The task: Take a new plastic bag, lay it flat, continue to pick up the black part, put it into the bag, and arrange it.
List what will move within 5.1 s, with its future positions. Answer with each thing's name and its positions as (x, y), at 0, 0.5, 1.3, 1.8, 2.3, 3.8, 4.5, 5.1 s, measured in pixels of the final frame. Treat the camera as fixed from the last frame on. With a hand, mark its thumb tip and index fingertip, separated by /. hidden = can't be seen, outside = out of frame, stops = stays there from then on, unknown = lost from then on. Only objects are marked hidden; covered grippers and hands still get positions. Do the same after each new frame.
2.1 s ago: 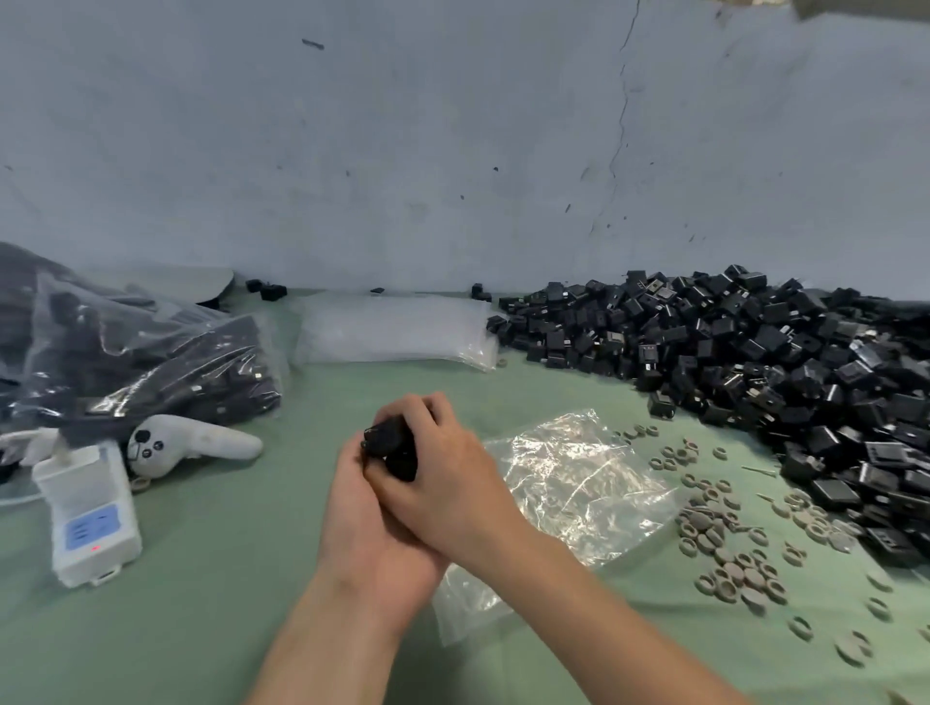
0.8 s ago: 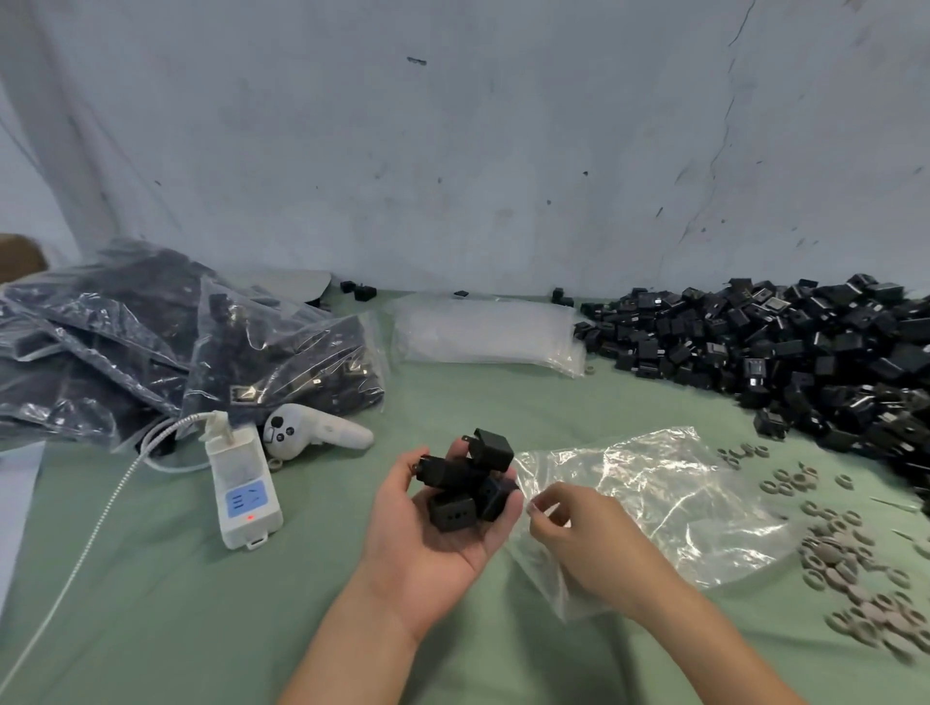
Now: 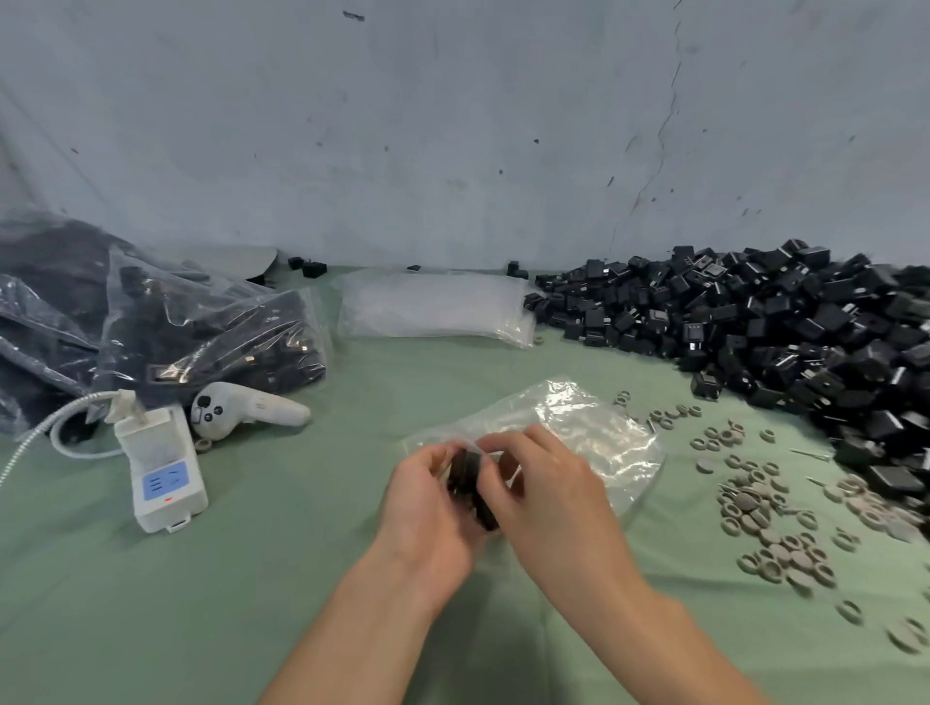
clear zip plastic bag: (549, 443) (514, 491) (522, 493) stops
bunch of black plug adapters: (471, 487) (525, 500) (535, 504) (532, 505) (529, 511) (522, 503) (527, 502) (516, 494)
left hand: (476, 449)/(487, 441) (494, 472)/(524, 473) (500, 486)/(518, 471) (519, 472)/(503, 472) (515, 481)/(505, 487) (525, 517)/(517, 498) (505, 475)/(498, 472) (541, 517)/(547, 489)
right hand: (479, 455)/(471, 442) (589, 420)/(566, 408) (564, 480)/(539, 452) (557, 466)/(537, 445) (546, 461)/(533, 452) (547, 471)/(542, 473) stops

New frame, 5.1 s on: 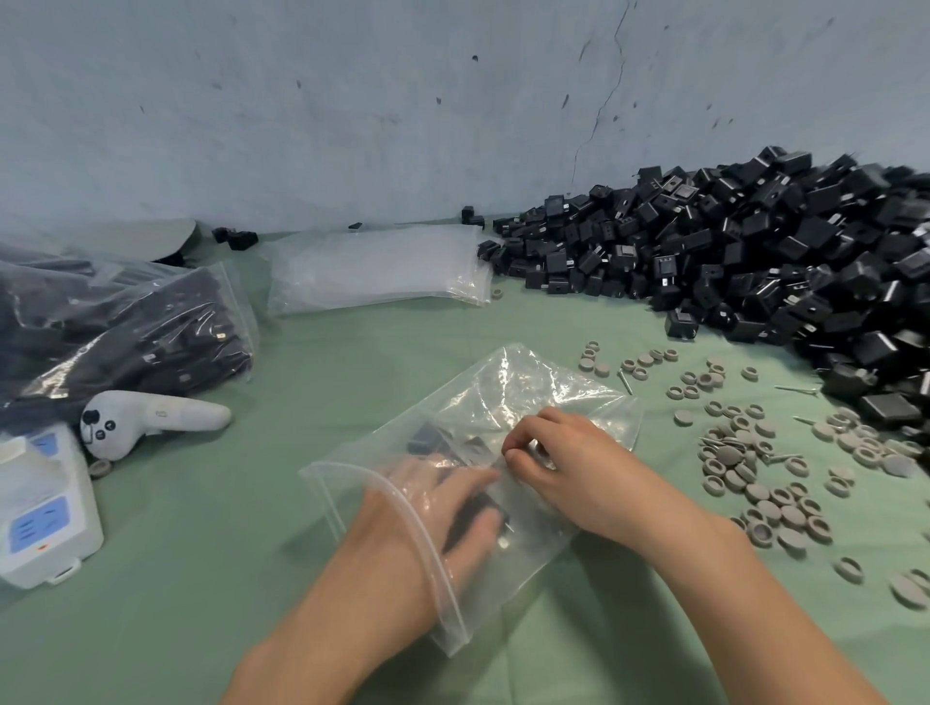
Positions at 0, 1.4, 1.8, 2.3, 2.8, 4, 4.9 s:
bunch of black plug adapters: (468, 483) (475, 469) (471, 462) (462, 455) (450, 447) (451, 441) (441, 460)
left hand: (492, 513)/(503, 474) (469, 489)/(470, 439) (496, 493)/(466, 423) (472, 482)/(449, 436) (460, 478)/(460, 442) (472, 459)/(443, 437) (447, 543)/(432, 495)
right hand: (508, 450)/(504, 453) (516, 449)/(475, 424) (514, 447)/(481, 426) (508, 449)/(488, 439) (495, 451)/(480, 451) (507, 434)/(476, 418) (504, 440)/(484, 420)

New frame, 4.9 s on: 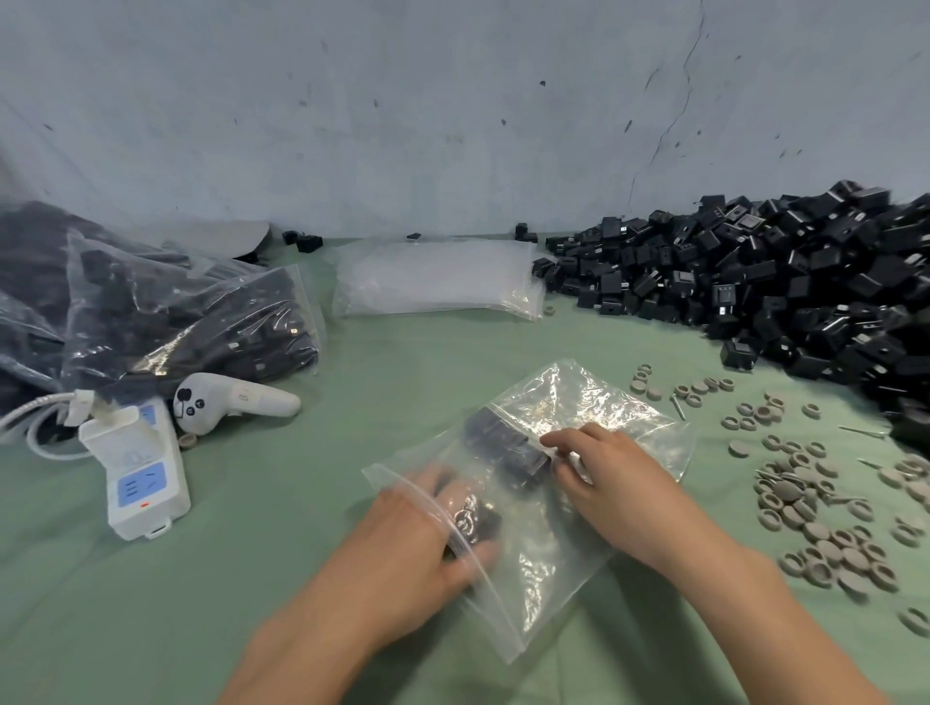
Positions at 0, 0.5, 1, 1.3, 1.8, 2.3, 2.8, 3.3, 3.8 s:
bunch of black plug adapters: (497, 465) (502, 476) (516, 472) (522, 461) (525, 462) (518, 479) (520, 488) (519, 481) (531, 483)
left hand: (504, 544)/(489, 497) (493, 558)/(516, 501) (541, 548)/(510, 531) (569, 514)/(518, 528) (556, 500)/(524, 509) (529, 562)/(512, 519) (532, 594)/(532, 524) (491, 515)/(486, 509) (549, 566)/(548, 536)
right hand: (557, 452)/(538, 431) (568, 450)/(549, 436) (578, 451)/(552, 443) (583, 456)/(555, 445) (589, 462)/(556, 446) stops

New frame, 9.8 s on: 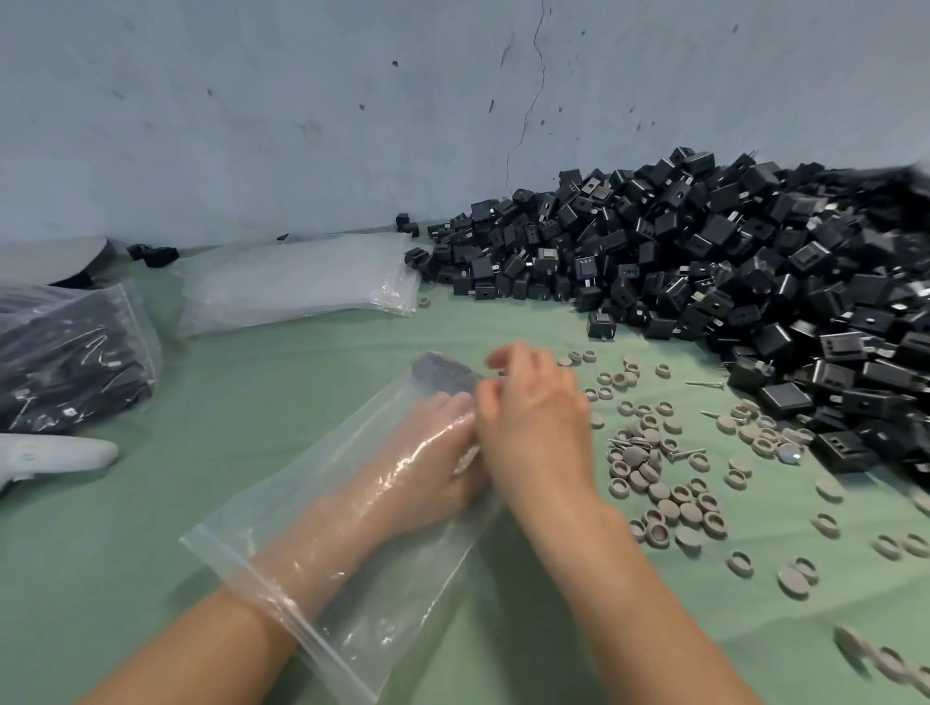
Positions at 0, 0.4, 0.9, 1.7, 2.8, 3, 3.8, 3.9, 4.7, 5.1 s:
clear zip plastic bag: (375, 523) (381, 522) (397, 509) stops
bunch of black plug adapters: (458, 378) (482, 392) (473, 393) stops
bunch of black plug adapters: hidden hidden hidden hidden hidden hidden (421, 342) (372, 365) (342, 550) (406, 594)
left hand: (497, 440)/(491, 443) (491, 446)/(506, 421) (415, 481)/(430, 448) (272, 363)/(329, 364) (641, 327)/(638, 287) (649, 327)/(634, 283) (403, 259)/(477, 307) (355, 272)/(432, 335) (253, 513)/(295, 419) (182, 480)/(123, 420)
right hand: (487, 376)/(488, 359) (555, 408)/(557, 405) (553, 412)/(557, 401) (599, 440)/(626, 408) (610, 389)/(636, 360) (615, 389)/(636, 358) (708, 352)/(687, 325) (667, 356)/(648, 339) (374, 487)/(334, 452) (422, 512)/(384, 510)

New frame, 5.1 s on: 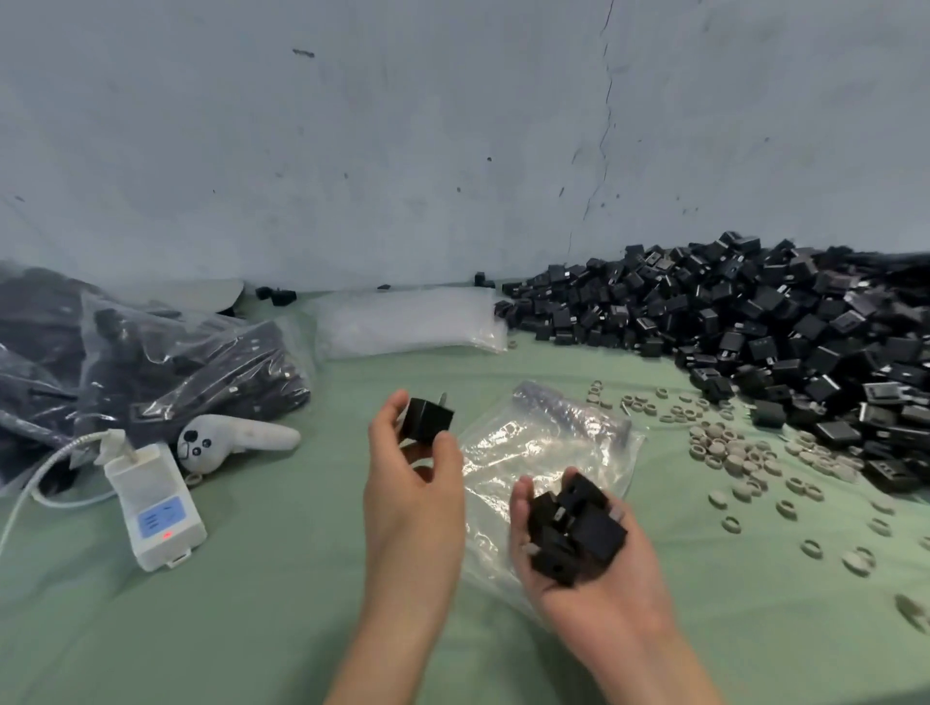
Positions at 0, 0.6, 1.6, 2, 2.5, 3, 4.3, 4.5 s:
clear zip plastic bag: (526, 472) (526, 472) (513, 487) (505, 494) (503, 509) (497, 510) stops
bunch of black plug adapters: (575, 529) (623, 491) (623, 476) (622, 455) (603, 424) stops
single black plug adapter: (426, 420) (449, 542) (485, 509) (493, 485) (499, 456) (493, 436) (514, 407) (515, 406)
left hand: (447, 430)/(420, 388) (460, 564)/(451, 524) (506, 557)/(509, 527) (523, 523)/(517, 484) (515, 485)/(512, 495) (537, 467)/(537, 466) (553, 444)/(547, 423) (535, 444)/(537, 444)
right hand: (579, 476)/(562, 467) (629, 449)/(612, 447) (629, 433)/(612, 433) (628, 414)/(615, 415) (610, 389)/(595, 389) (611, 392)/(600, 392) (607, 401)/(599, 396) (605, 402)/(598, 396)

